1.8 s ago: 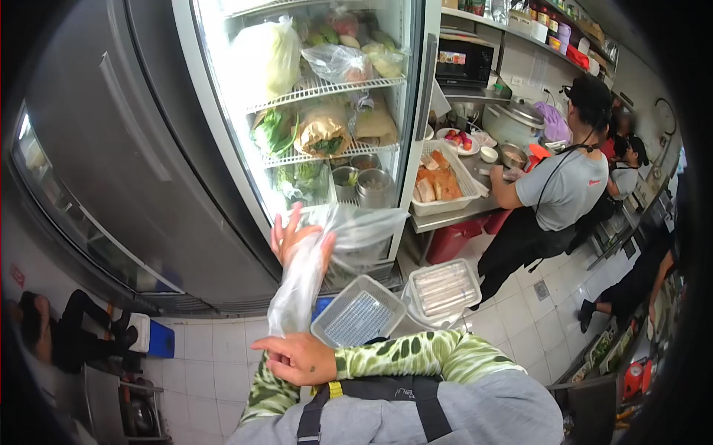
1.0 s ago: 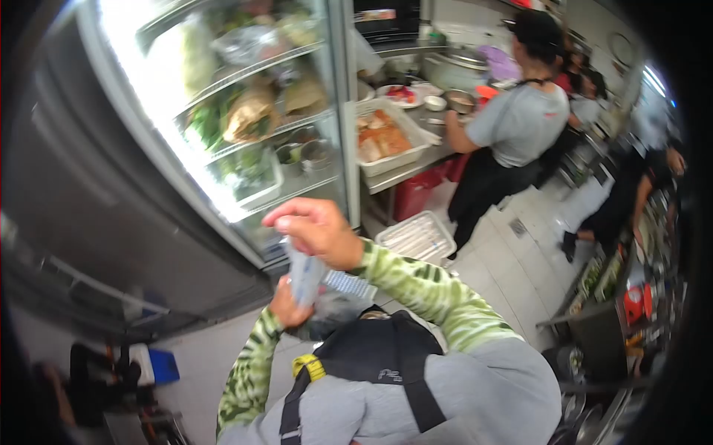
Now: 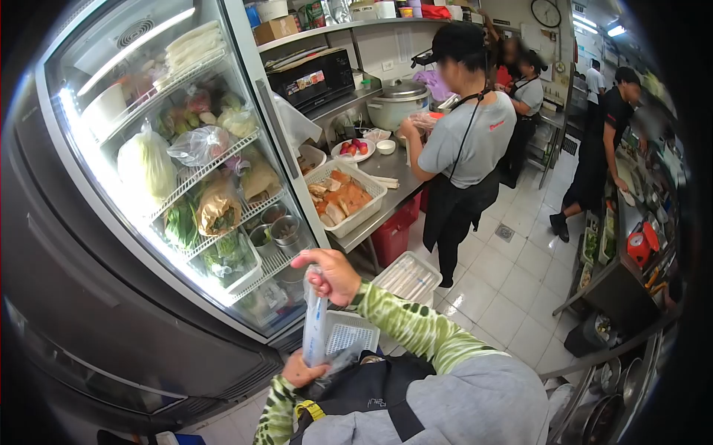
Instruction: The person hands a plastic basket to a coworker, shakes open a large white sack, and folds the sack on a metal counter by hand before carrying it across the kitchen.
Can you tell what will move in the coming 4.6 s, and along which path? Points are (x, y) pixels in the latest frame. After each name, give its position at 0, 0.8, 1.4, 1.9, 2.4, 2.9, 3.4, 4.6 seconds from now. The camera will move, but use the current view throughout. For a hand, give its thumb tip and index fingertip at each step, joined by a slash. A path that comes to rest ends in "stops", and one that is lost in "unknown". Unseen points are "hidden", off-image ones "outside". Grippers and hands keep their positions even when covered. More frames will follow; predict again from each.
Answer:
clear plastic bag of greens: (332, 365) (308, 330) (312, 331) (317, 339) (318, 337) (323, 332) (332, 318) (500, 326)
glass refrigerator door: (200, 178) (200, 178) (200, 178) (200, 178) (200, 178) (200, 178) (200, 178) (191, 165)
left hand: (328, 368)/(323, 357) (277, 300)/(278, 302) (292, 308)/(291, 305) (304, 317)/(304, 313) (295, 302)/(293, 303) (307, 307)/(306, 298) (324, 299)/(326, 293) (284, 140)/(272, 140)
right hand: (304, 252)/(296, 265) (326, 281)/(318, 283) (309, 295)/(298, 277) (319, 311)/(304, 300) (307, 324)/(295, 309) (314, 304)/(307, 297) (329, 299)/(329, 287) (515, 298)/(510, 291)

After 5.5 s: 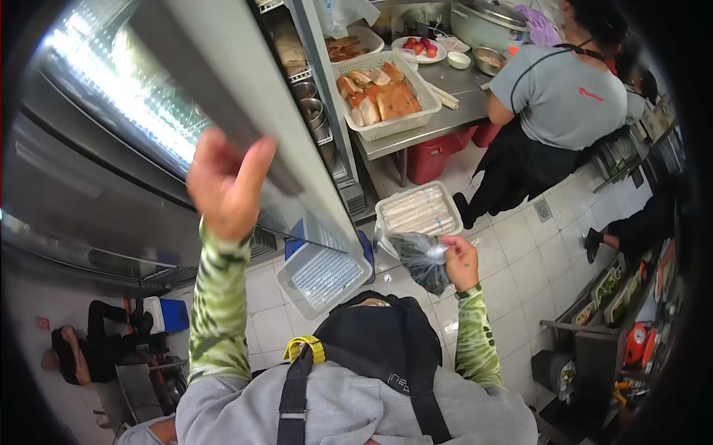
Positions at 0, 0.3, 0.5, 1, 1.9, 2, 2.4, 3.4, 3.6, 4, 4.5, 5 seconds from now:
clear plastic bag of greens: (423, 263) (400, 265) (386, 270) (329, 231) (232, 140) stops
glass refrigerator door: (184, 122) (153, 214) (132, 245) (113, 263) (98, 145) (185, 83) (276, 109) (251, 87) (194, 84) (32, 228) stops
empty white perforated plastic basket: (323, 276) (323, 276) (323, 276) (323, 276) (323, 276) (323, 276) (312, 273) (285, 288) (229, 325) (183, 334) (111, 306) (54, 319)
left hand: (267, 146)/(248, 136) (176, 306)/(166, 295) (162, 339)/(156, 331) (167, 341)/(162, 335) (220, 252)/(209, 241) (256, 224)/(252, 207) (295, 296)/(294, 295) (268, 308)/(264, 308) (224, 351)/(218, 349) (194, 391)/(196, 398) (124, 363)/(123, 360) (65, 363)/(61, 351)
right hand: (448, 250)/(442, 240) (420, 252)/(412, 245) (401, 251)/(394, 245) (331, 200)/(325, 193) (299, 199)/(296, 207) (334, 168)/(320, 172) (346, 90)/(356, 72) (328, 57)/(350, 55) (325, 147)/(338, 141) (182, 282)/(190, 280) (91, 287)/(54, 285) (51, 292)/(37, 288)

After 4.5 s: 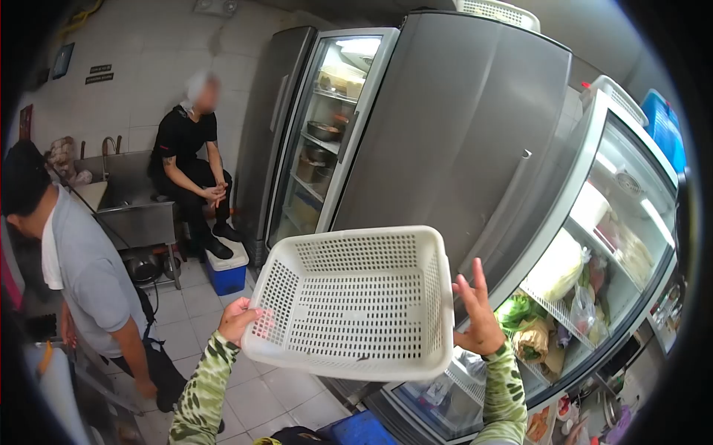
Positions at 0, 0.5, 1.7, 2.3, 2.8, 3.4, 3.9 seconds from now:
empty white perforated plastic basket: (351, 305) (324, 189) (310, 209) (329, 236) (303, 300) (236, 285) (220, 268)
left hand: (260, 311)/(261, 307) (220, 162)/(237, 160) (277, 211)/(287, 200) (278, 229)/(288, 218) (257, 312)/(266, 303) (204, 304)/(192, 297) (196, 290)/(185, 292)
right hand: (443, 330)/(459, 276) (387, 216)/(399, 189) (306, 247)/(314, 233) (317, 277)/(338, 246) (322, 337)/(342, 313) (284, 299)/(286, 294) (263, 265)/(261, 259)

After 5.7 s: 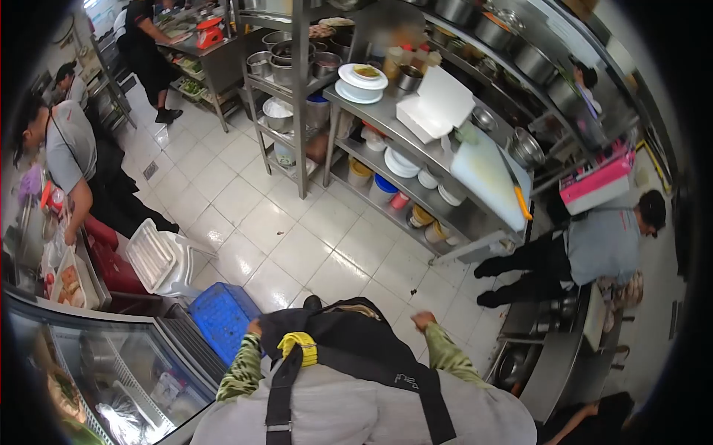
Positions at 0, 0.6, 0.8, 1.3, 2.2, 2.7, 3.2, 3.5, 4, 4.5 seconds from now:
left hand: (265, 322)/(264, 317) (259, 304)/(257, 300) (256, 273)/(253, 270) (235, 244)/(234, 245) (191, 200)/(190, 205) (186, 176)/(184, 181) (159, 141)/(159, 146) (161, 124)/(162, 126) (171, 127)/(173, 129) (165, 140)/(165, 145)
right hand: (411, 318)/(415, 322) (376, 256)/(383, 260) (374, 234)/(382, 238) (309, 166)/(312, 168) (254, 142)/(257, 144) (227, 121)/(228, 121) (236, 104)/(237, 104) (216, 100)/(223, 100) (240, 156)/(243, 155) (224, 104)/(227, 104)

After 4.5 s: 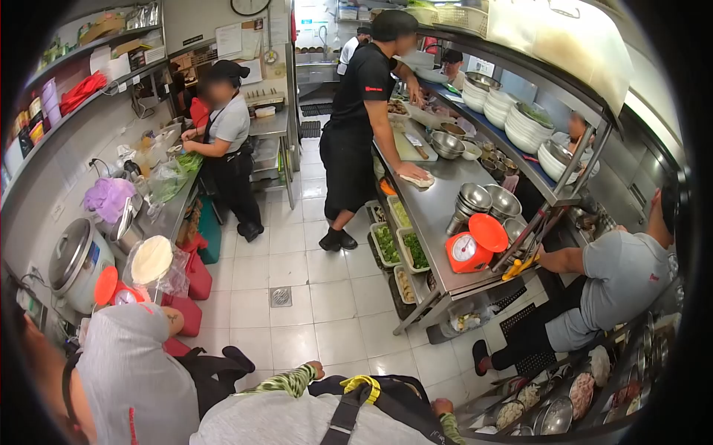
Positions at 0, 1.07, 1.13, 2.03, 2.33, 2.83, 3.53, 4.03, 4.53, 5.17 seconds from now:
left hand: (323, 373)/(319, 372) (328, 366)/(326, 362) (329, 366)/(328, 361) (371, 349)/(367, 344) (350, 360)/(344, 359) (335, 307)/(333, 304) (291, 319)/(289, 321) (269, 273)/(266, 278) (265, 258)/(263, 263) (252, 188)/(253, 190)
right hand: (430, 405)/(433, 401) (420, 428)/(420, 427) (421, 428)/(420, 427) (456, 365)/(455, 366) (452, 354)/(452, 355) (434, 339)/(435, 339) (401, 309)/(402, 308) (362, 239)/(362, 240) (315, 197)/(317, 199) (295, 167)/(299, 172)

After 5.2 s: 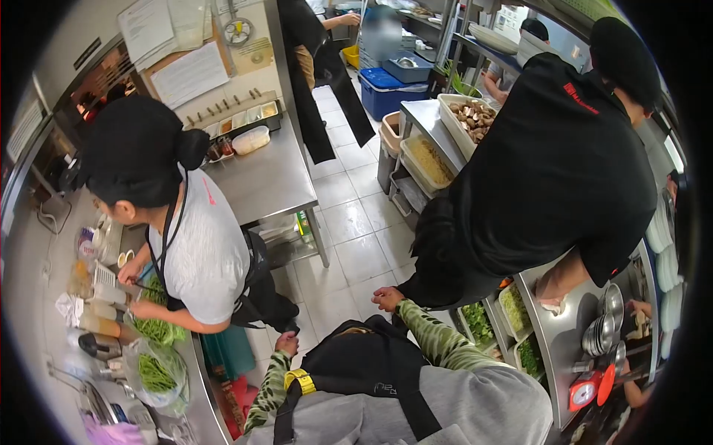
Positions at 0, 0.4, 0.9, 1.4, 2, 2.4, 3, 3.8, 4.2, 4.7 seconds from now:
left hand: (297, 338)/(296, 332) (315, 276)/(313, 268) (319, 191)/(310, 175) (316, 186)/(309, 167) (309, 166)/(305, 154) (329, 114)/(328, 112) (339, 68)/(349, 75) (353, 51)/(359, 55) stops
right hand: (372, 298)/(375, 295) (362, 263)/(366, 262) (379, 198)/(382, 201) (393, 194)/(395, 197) (390, 128)/(393, 129) (369, 93)/(368, 97) (339, 65)/(341, 71) (349, 50)/(349, 53) (345, 51)/(346, 52) (355, 51)/(355, 53)

